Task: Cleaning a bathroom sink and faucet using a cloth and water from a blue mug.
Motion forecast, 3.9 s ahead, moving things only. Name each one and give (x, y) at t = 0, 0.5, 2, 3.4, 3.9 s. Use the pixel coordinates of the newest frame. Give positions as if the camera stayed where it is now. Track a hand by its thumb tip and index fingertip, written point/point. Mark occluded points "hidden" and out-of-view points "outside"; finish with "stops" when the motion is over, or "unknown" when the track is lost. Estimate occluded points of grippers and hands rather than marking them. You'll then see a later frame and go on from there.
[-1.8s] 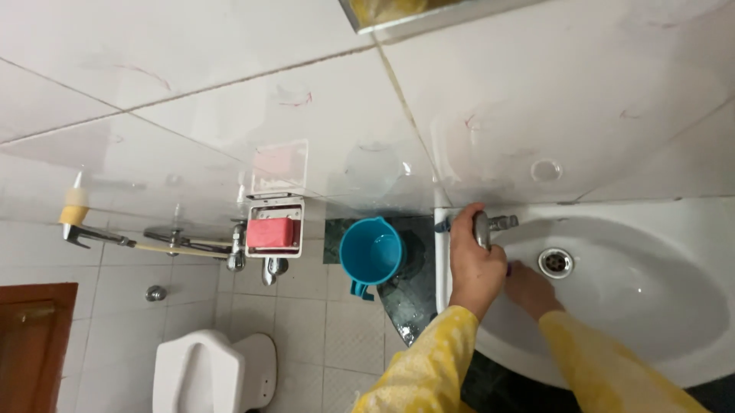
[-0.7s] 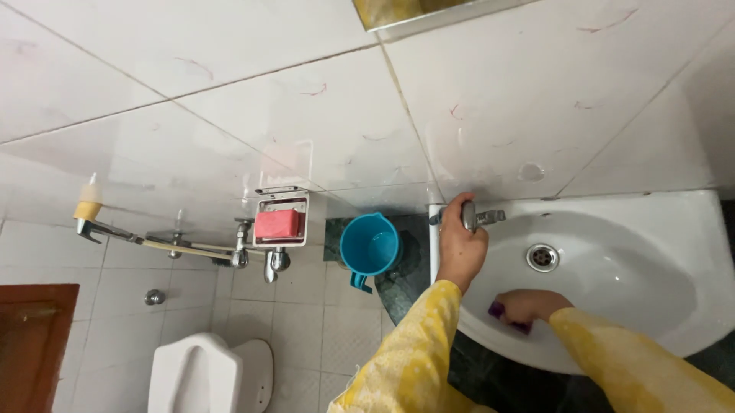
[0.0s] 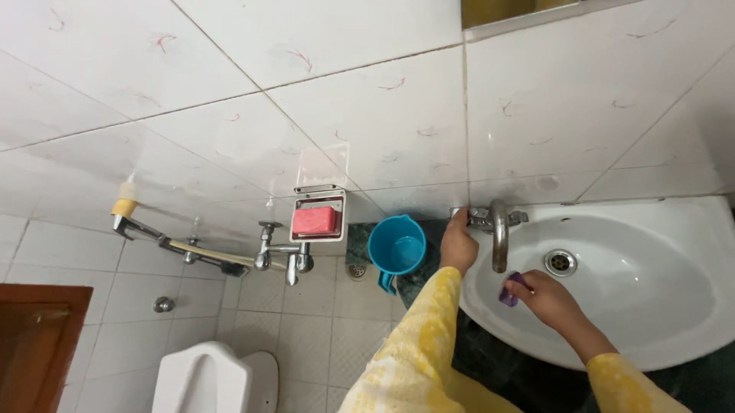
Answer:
small purple scrub brush: (511, 289) (505, 281) (517, 277) (530, 286) (524, 274)
left hand: (463, 233)/(465, 208) (460, 256)/(468, 232) (501, 263)/(511, 265) (516, 264)/(509, 250) (507, 255)/(510, 252)
right hand: (510, 284)/(517, 291) (498, 290)/(504, 286) (510, 280)/(515, 275) (540, 266)/(557, 261) (508, 277)/(526, 265)

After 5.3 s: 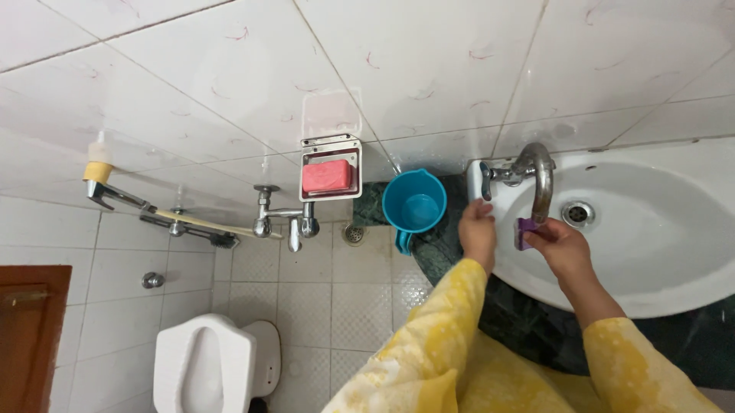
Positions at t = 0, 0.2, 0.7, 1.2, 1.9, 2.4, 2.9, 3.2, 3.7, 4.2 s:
small purple scrub brush: (525, 233) (541, 227) (549, 227) (619, 247) outside outside hidden hidden hidden hidden
chrome faucet lever: (486, 184) (486, 184) (483, 168) (482, 171) (482, 171) (482, 171) (482, 171) (469, 166) (480, 167) (484, 176)
left hand: (487, 214)/(489, 200) (479, 199)/(485, 193) (494, 170)/(492, 160) (492, 217)/(495, 220) (629, 251)/(619, 227) outside/(721, 224) (542, 242)/(538, 235) (472, 190)/(466, 176) (483, 194)/(499, 169) (491, 214)/(489, 190)
right hand: (528, 236)/(528, 226) (539, 231)/(544, 220) (555, 229)/(562, 219) (636, 239)/(637, 228) outside outside (671, 201)/(680, 184) (534, 213)/(518, 217) (529, 205)/(519, 202) (575, 199)/(569, 194)

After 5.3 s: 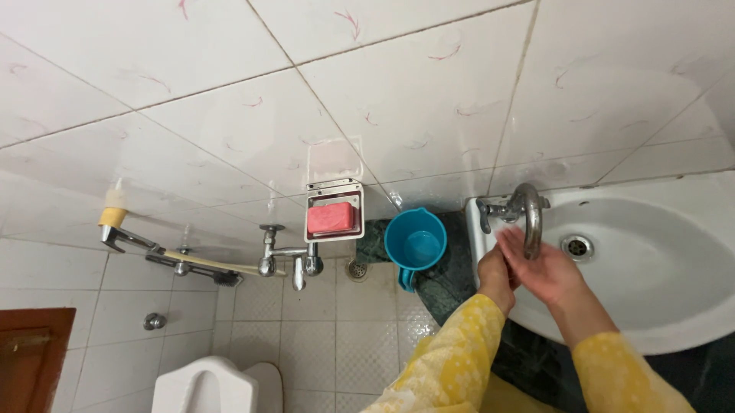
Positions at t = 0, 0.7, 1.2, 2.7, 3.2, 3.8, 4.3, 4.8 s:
blue plastic mug: (415, 241) (415, 241) (415, 241) (415, 241) (425, 247) (512, 290) (531, 286) (540, 292)
left hand: (500, 243)/(509, 250) (509, 249)/(519, 244) (540, 259)/(541, 245) (428, 285)/(396, 284) (414, 277)/(399, 268) (484, 322)/(471, 305) (529, 335)/(505, 323) (526, 326)/(499, 317)
right hand: (532, 235)/(513, 228) (531, 242)/(518, 239) (566, 204)/(545, 196) (513, 256)/(514, 263) (522, 266)/(524, 269) (547, 286)/(539, 271) (545, 291)/(551, 253) (539, 337)/(540, 315)

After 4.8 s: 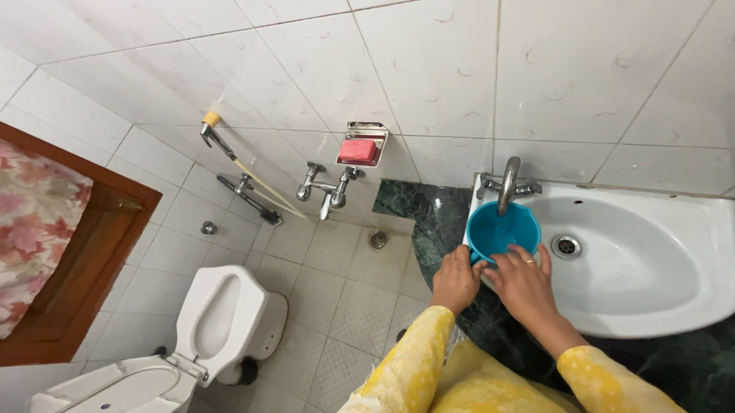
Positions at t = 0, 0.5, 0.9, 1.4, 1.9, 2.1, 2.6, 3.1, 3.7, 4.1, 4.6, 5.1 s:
left hand: (487, 264)/(468, 254) (489, 273)/(472, 255) (484, 278)/(473, 256) (483, 278)/(472, 255) (483, 278)/(473, 254) (484, 279)/(473, 250) (482, 278)/(470, 248) (481, 279)/(470, 249) (479, 278)/(469, 249) (479, 278)/(468, 249) (479, 277)/(469, 249) (473, 272)/(466, 246)
right hand: (492, 268)/(499, 253) (508, 266)/(501, 257) (507, 269)/(502, 258) (509, 269)/(502, 258) (505, 273)/(501, 257) (505, 275)/(501, 256) (503, 275)/(499, 256) (502, 276)/(498, 255) (501, 279)/(498, 253) (499, 279)/(496, 252) (498, 280)/(497, 239) (500, 268)/(501, 250)

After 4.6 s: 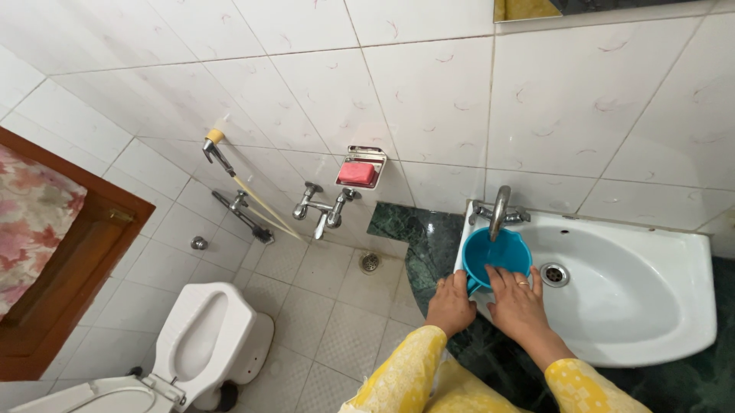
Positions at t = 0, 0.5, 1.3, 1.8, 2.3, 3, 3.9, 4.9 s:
blue plastic mug: (496, 257) (497, 261) (502, 260) (499, 260) (517, 270) (513, 290) (540, 272) (624, 322)
left hand: (472, 304)/(463, 275) (466, 299)/(460, 272) (469, 299)/(466, 275) (469, 296)/(466, 275) (486, 300)/(484, 286) (485, 224)/(491, 225) (514, 213)/(518, 220) (514, 235)/(503, 210)
right hand: (490, 307)/(490, 266) (492, 296)/(493, 278) (482, 293)/(486, 258) (485, 299)/(479, 264) (488, 289)/(489, 291) (510, 316)/(522, 331) (541, 285)/(557, 305) (634, 297)/(639, 327)

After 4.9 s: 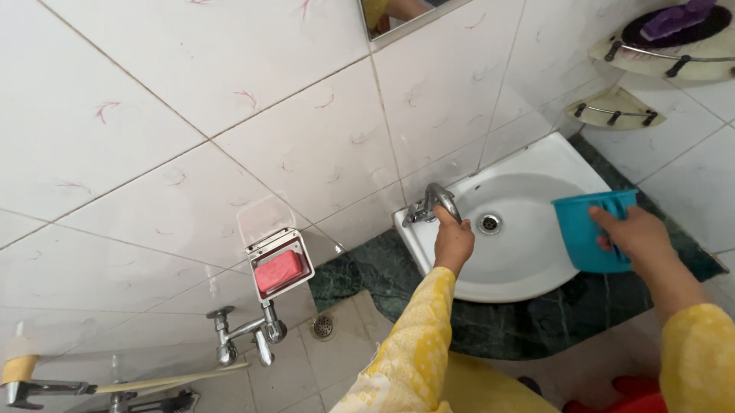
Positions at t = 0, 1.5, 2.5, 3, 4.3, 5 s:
blue plastic mug: (596, 232) (530, 258) (464, 240) (448, 244) (451, 230) (460, 237)
small purple scrub brush: (675, 19) (675, 19) (675, 19) (675, 19) (574, 158) (544, 217)
left hand: (466, 222)/(437, 205) (443, 282)/(433, 262) (418, 244)/(419, 221) (455, 263)/(462, 271) (456, 254)/(464, 255) (454, 265)/(462, 273)
right hand: (590, 208)/(606, 227) (503, 288)/(522, 277) (476, 280)/(482, 282) (470, 290)/(476, 273) (578, 164)/(578, 159) (546, 240)/(548, 234)

